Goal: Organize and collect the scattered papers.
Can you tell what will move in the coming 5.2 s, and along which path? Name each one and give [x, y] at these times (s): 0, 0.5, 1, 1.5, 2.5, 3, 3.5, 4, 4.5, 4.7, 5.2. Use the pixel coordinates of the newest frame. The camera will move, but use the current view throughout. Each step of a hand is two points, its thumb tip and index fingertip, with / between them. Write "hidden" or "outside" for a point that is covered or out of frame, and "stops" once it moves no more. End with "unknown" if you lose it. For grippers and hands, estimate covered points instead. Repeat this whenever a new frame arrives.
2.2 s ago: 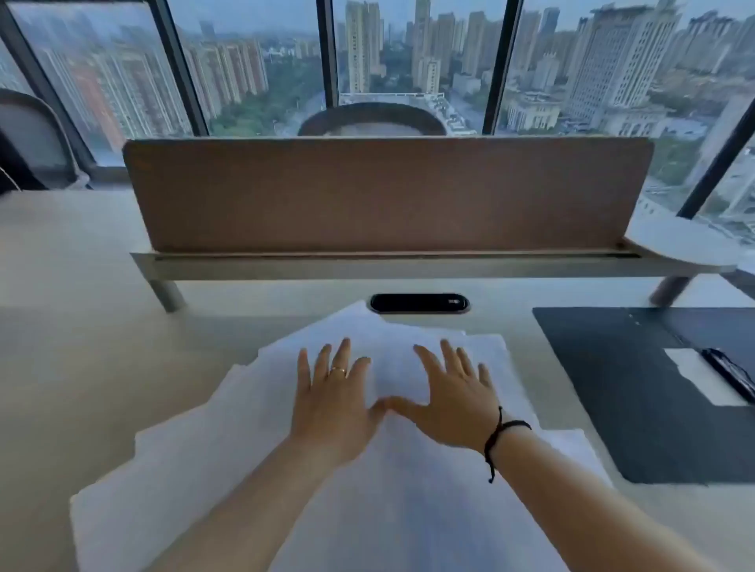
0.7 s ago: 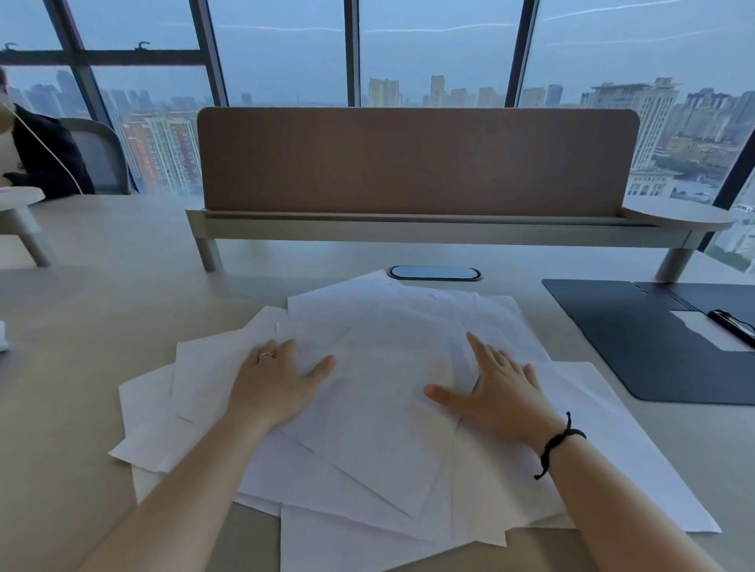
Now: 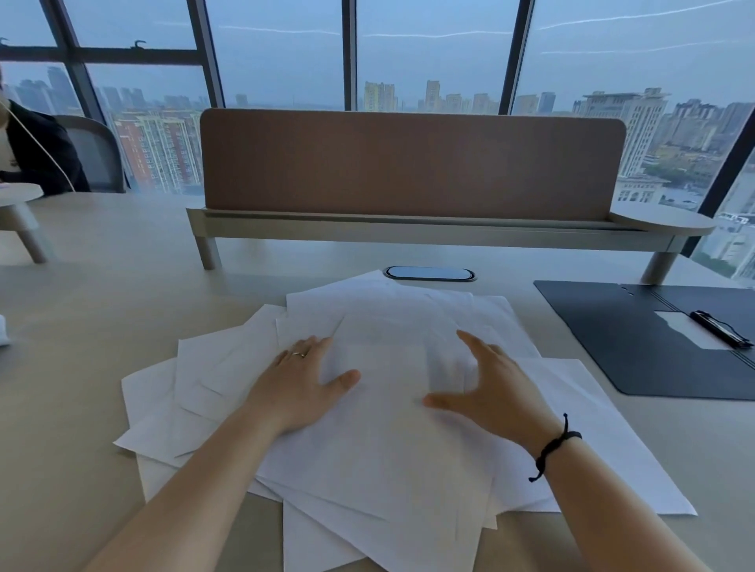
stack of white paper sheets: [377, 419] [382, 428] [393, 378] [409, 359] [426, 409] [376, 423] [377, 416] [407, 389] [411, 362] [403, 365] [426, 360]
left hand: [354, 370]/[328, 334] [358, 373]/[332, 333] [353, 369]/[330, 341] [317, 334]/[300, 335] [313, 318]/[294, 321] [303, 318]/[302, 327] [326, 340]/[327, 329] [304, 326]/[312, 329] [326, 309]/[357, 336] [351, 365]/[357, 356] [339, 312]/[361, 329]
right hand: [420, 398]/[459, 325] [432, 401]/[454, 372] [465, 353]/[456, 325] [494, 368]/[476, 350] [476, 370]/[500, 329] [453, 365]/[490, 344] [444, 389]/[438, 365] [474, 367]/[470, 367] [469, 364]/[462, 353] [435, 375]/[427, 386] [469, 356]/[465, 343]

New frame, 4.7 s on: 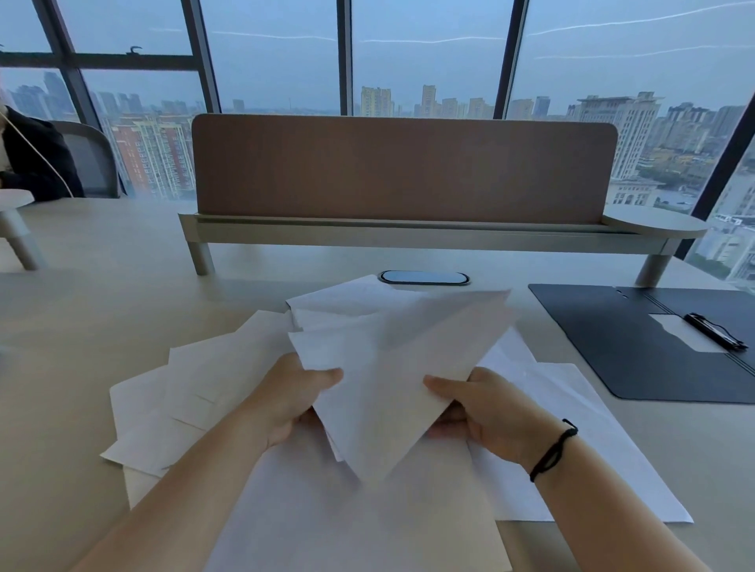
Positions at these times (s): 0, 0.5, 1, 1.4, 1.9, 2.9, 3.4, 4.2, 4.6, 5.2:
stack of white paper sheets: [395, 372] [418, 366] [407, 447] [437, 404] [416, 403] [388, 422] [348, 348] [346, 376] [364, 382] [365, 385]
left hand: [343, 372]/[349, 363] [329, 318]/[353, 335] [322, 348]/[308, 366] [332, 411]/[294, 400] [317, 351]/[305, 364] [330, 336]/[344, 357] [299, 331]/[298, 316] [287, 325]/[296, 323] [288, 332]/[295, 329] [312, 347]/[309, 326]
right hand: [428, 381]/[420, 393] [463, 362]/[458, 349] [457, 392]/[479, 399] [501, 366]/[500, 372] [484, 360]/[486, 374] [440, 354]/[461, 371] [455, 335]/[490, 314] [486, 333]/[502, 363] [519, 344]/[522, 357] [423, 421]/[406, 393]

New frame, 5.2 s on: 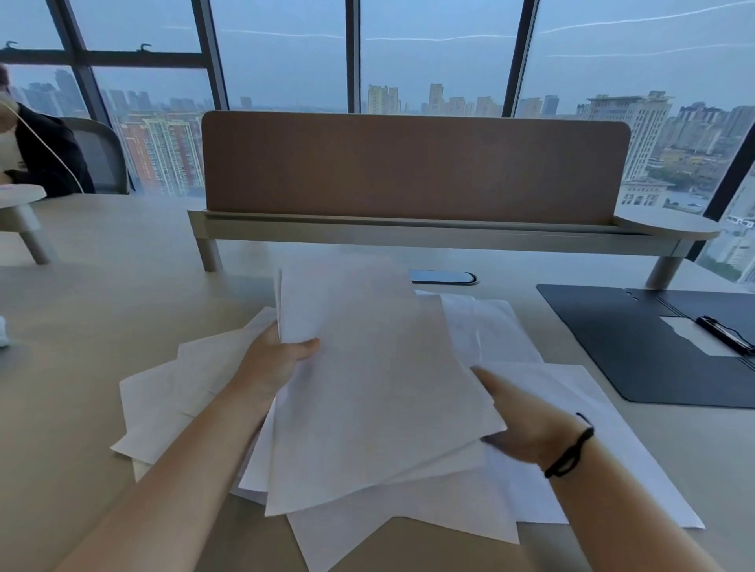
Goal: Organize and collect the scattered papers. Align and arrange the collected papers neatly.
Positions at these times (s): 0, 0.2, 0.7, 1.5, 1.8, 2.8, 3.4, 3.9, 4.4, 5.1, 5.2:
stack of white paper sheets: [372, 383] [355, 334] [381, 215] [334, 286] [289, 293] [306, 292] [362, 378] [374, 389] [400, 402] [311, 295] [320, 295]
left hand: [319, 345]/[317, 323] [310, 317]/[309, 290] [337, 238]/[314, 197] [294, 299]/[298, 297] [295, 330]/[296, 331] [282, 320]/[292, 317] [324, 347]/[329, 351] [333, 357]/[335, 358] [358, 364]/[350, 339] [287, 327]/[288, 338] [287, 317]/[292, 327]
right hand: [430, 420]/[413, 392] [511, 302]/[490, 311] [450, 257]/[453, 241] [511, 289]/[476, 319] [409, 402]/[442, 354] [447, 398]/[467, 418] [461, 367]/[462, 359] [449, 379]/[436, 338] [461, 361]/[446, 322] [435, 390]/[434, 377] [438, 394]/[441, 386]

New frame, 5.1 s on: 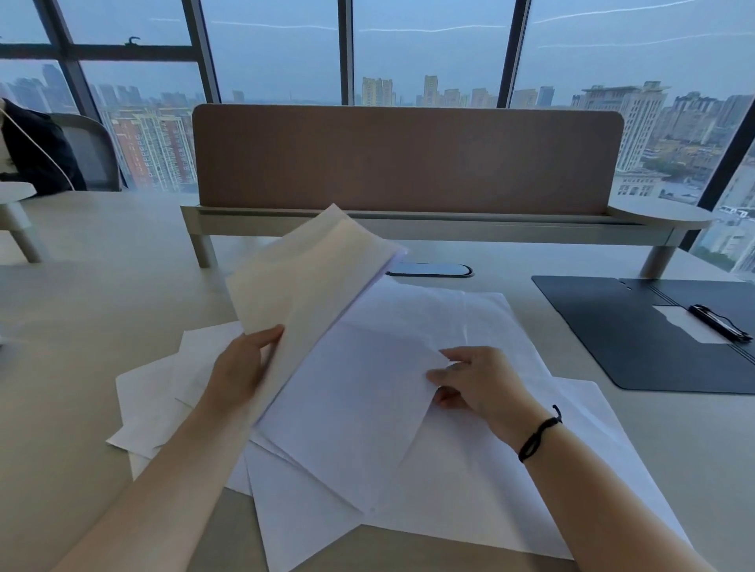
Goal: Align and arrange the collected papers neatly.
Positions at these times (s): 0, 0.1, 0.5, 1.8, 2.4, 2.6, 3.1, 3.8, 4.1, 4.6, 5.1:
stack of white paper sheets: [307, 289] [315, 289] [320, 314] [290, 299] [323, 288] [283, 287] [346, 304] [252, 279] [326, 316] [350, 366] [333, 342]
loose white paper sheets: [383, 413] [383, 413] [383, 413] [394, 398] [393, 410] [400, 400] [408, 410] [423, 374] [449, 380] [469, 415] [467, 407]
left hand: [282, 321]/[284, 332] [283, 311]/[288, 321] [286, 335]/[285, 323] [261, 346]/[275, 320] [289, 328]/[296, 324] [266, 332]/[268, 329] [306, 330]/[307, 324] [249, 327]/[257, 323] [262, 315]/[282, 318] [289, 324]/[293, 330] [271, 344]/[278, 357]
right hand: [431, 381]/[430, 368] [434, 385]/[437, 377] [432, 406]/[423, 390] [459, 356]/[461, 349] [462, 395]/[450, 386] [480, 386]/[473, 381] [459, 303]/[479, 352] [483, 376]/[479, 367] [490, 376]/[481, 367] [477, 392]/[471, 384] [502, 363]/[498, 367]

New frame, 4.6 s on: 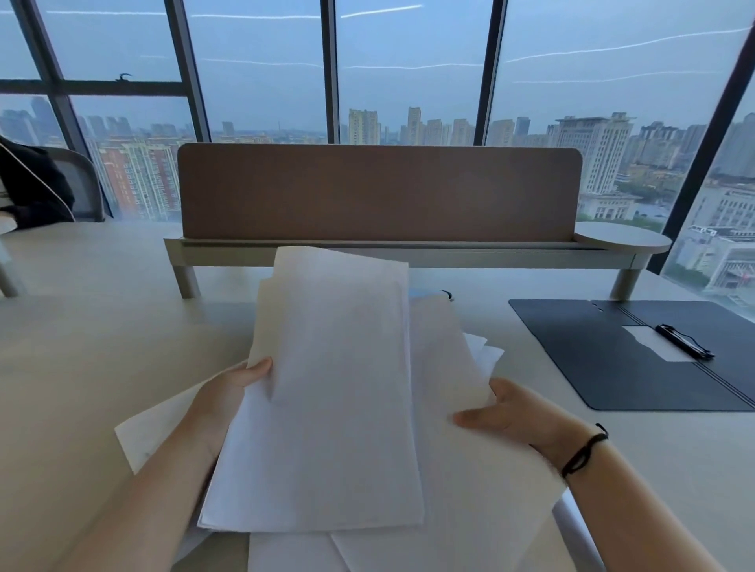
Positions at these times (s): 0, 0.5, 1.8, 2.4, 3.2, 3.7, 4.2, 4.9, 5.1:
stack of white paper sheets: [330, 395] [313, 371] [336, 381] [362, 408] [381, 435] [363, 378] [378, 365] [374, 288] [385, 299]
loose white paper sheets: [442, 442] [447, 442] [463, 437] [450, 444] [384, 489] stops
left hand: [269, 355]/[274, 360] [250, 376]/[258, 389] [263, 364]/[266, 367] [313, 360]/[327, 356] [329, 388]/[343, 391] [291, 356]/[272, 331] [309, 357]/[306, 338] [293, 277]/[284, 246] [315, 273]/[311, 245]
right hand: [453, 418]/[447, 410] [477, 388]/[474, 392] [476, 385]/[474, 378] [466, 384]/[502, 406] [479, 394]/[453, 396] [492, 355]/[476, 345] [436, 399]/[432, 404] [455, 290]/[452, 286] [460, 276]/[461, 262]

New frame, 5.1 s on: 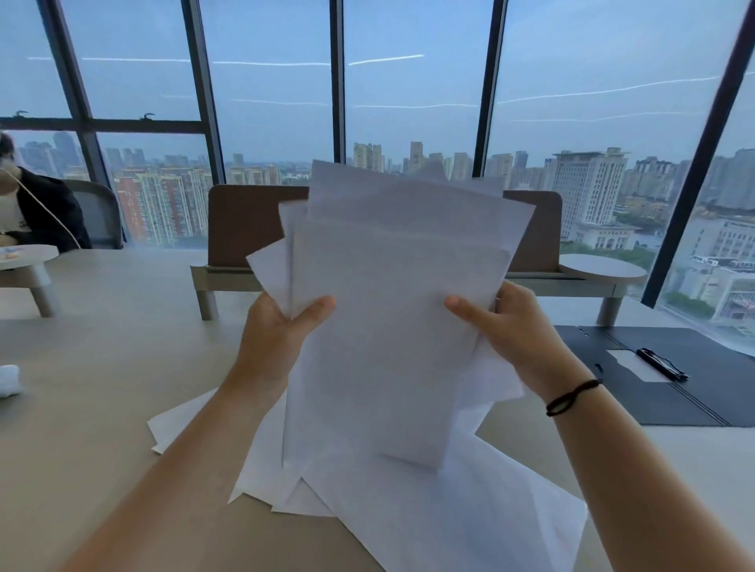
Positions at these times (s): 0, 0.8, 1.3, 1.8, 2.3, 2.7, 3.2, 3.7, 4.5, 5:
stack of white paper sheets: [389, 318] [398, 347] [403, 340] [357, 321] [252, 346] [286, 353] [259, 344] [318, 360] [361, 418] [272, 345]
loose white paper sheets: [389, 484] [389, 484] [389, 484] [389, 484] [378, 430] [370, 424] [365, 422] [369, 426] [369, 419] [369, 419]
left hand: [334, 298]/[331, 276] [355, 315]/[350, 297] [345, 306]/[359, 307] [315, 333]/[322, 336] [276, 371]/[276, 381] [285, 381]/[294, 382] [233, 369]/[238, 359] [293, 379]/[297, 373] [322, 388]/[320, 372] [268, 377]/[271, 373]
right hand: [449, 301]/[450, 290] [462, 329]/[450, 328] [469, 319]/[455, 327] [414, 416]/[451, 407] [455, 431]/[470, 436] [442, 408]/[437, 414] [436, 414]/[421, 418] [400, 379]/[390, 397] [419, 416]/[397, 403] [415, 417]/[437, 385]

